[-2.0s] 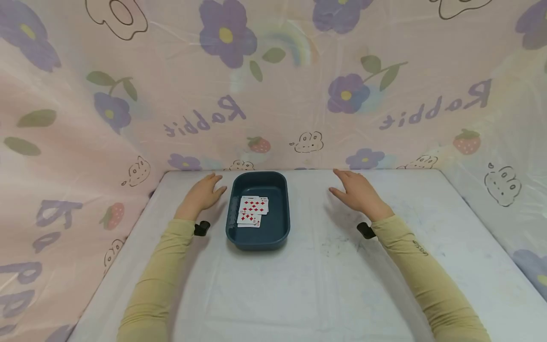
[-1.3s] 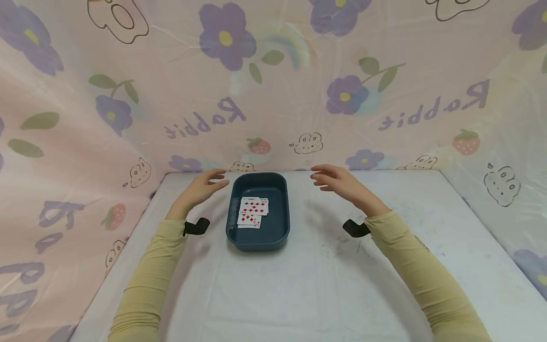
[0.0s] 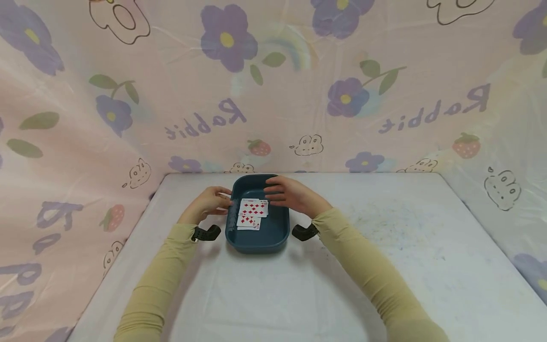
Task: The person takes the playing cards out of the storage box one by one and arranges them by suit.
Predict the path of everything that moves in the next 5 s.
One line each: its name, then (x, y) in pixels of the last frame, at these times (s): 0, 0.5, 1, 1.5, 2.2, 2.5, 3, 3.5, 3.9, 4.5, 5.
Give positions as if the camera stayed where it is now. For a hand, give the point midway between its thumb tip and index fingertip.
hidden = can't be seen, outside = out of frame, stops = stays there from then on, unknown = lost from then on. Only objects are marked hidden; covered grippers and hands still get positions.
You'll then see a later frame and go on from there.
nine of diamonds card: (255, 209) (255, 209) (251, 210) (252, 215) (250, 218) (251, 216) (253, 209) (263, 209) (288, 203) (315, 196) (311, 185)
right hand: (270, 181) (266, 188) (267, 192) (265, 197) (258, 206) (259, 205) (264, 202) (273, 200) (303, 194) (332, 200) (321, 197)

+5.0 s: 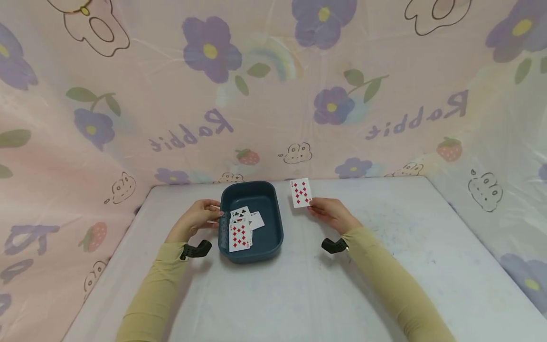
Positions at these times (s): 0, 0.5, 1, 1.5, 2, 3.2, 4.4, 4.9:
nine of diamonds card: (301, 193) (292, 199) (289, 202) stops
right hand: (311, 204) (303, 207) (301, 207) (302, 207) (305, 205) (250, 205) (243, 217) (240, 222)

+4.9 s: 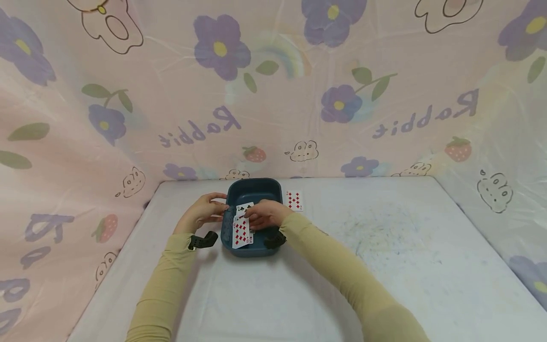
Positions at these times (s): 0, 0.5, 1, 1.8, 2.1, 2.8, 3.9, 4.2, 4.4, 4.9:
ten of diamonds card: (241, 231) (239, 231) (243, 223) (257, 210) (282, 207) (298, 226) stops
right hand: (246, 218) (246, 221) (252, 214) (267, 198) (294, 197) (310, 217) stops

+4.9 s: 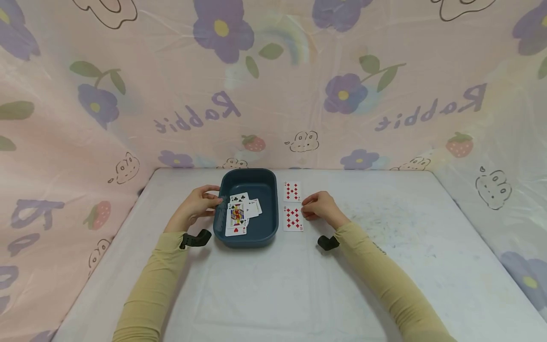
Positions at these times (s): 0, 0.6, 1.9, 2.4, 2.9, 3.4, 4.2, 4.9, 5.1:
spade face card: (237, 215) (237, 215) (237, 215) (234, 214) (235, 218) (233, 220) (248, 193) (303, 193) (313, 194)
right hand: (304, 209) (287, 185) (246, 194) (247, 197) (241, 204) (239, 210) (257, 187) (314, 186) (323, 187)

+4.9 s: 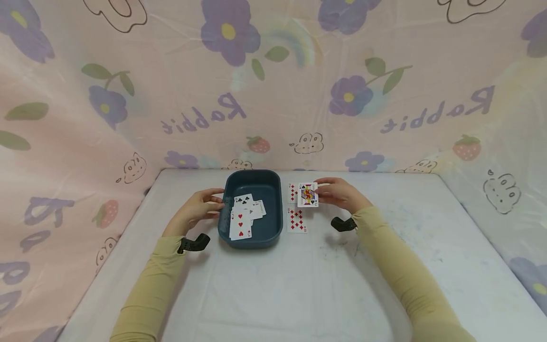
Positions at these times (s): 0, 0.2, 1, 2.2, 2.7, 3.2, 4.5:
spade face card: (308, 195) (318, 195) stops
right hand: (318, 188) (328, 189) (332, 188) (335, 186) (336, 185) (314, 169) (253, 184)

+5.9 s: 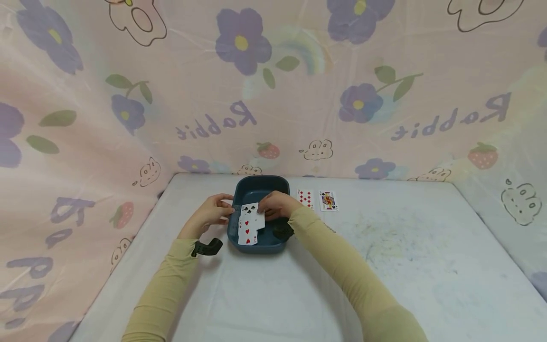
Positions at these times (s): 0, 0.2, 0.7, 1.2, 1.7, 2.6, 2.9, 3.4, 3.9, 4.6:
ace of spades card: (256, 220) (255, 221) (256, 216) (259, 208) (270, 201) (322, 211) (330, 219) (335, 226) stops
right hand: (259, 211) (259, 212) (263, 209) (269, 201) (282, 195) (333, 219) (342, 227) (347, 231) stops

